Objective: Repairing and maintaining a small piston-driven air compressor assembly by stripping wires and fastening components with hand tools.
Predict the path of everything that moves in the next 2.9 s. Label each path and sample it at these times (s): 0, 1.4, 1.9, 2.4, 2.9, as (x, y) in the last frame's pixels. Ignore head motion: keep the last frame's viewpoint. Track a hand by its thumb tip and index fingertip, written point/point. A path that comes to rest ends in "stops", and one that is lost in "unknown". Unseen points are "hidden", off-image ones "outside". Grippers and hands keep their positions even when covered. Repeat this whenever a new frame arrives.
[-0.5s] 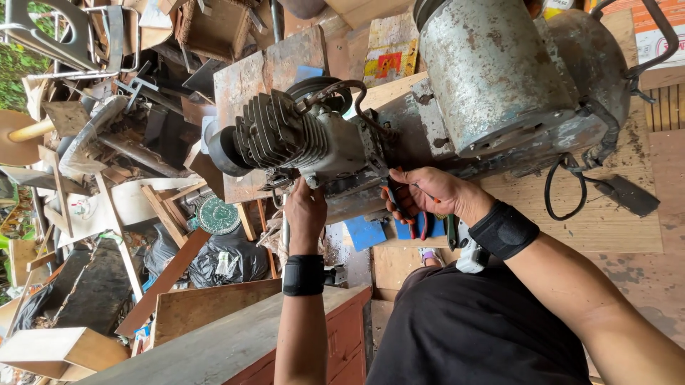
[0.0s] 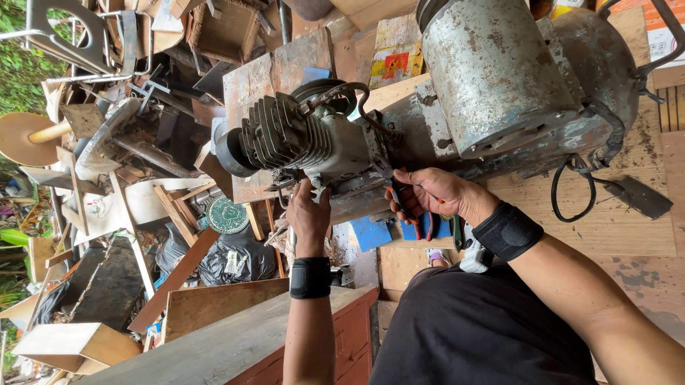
left hand: (328, 189)/(321, 189) (326, 192)/(314, 187) (326, 192)/(309, 179) (322, 195)/(311, 186) (325, 197)/(317, 192)

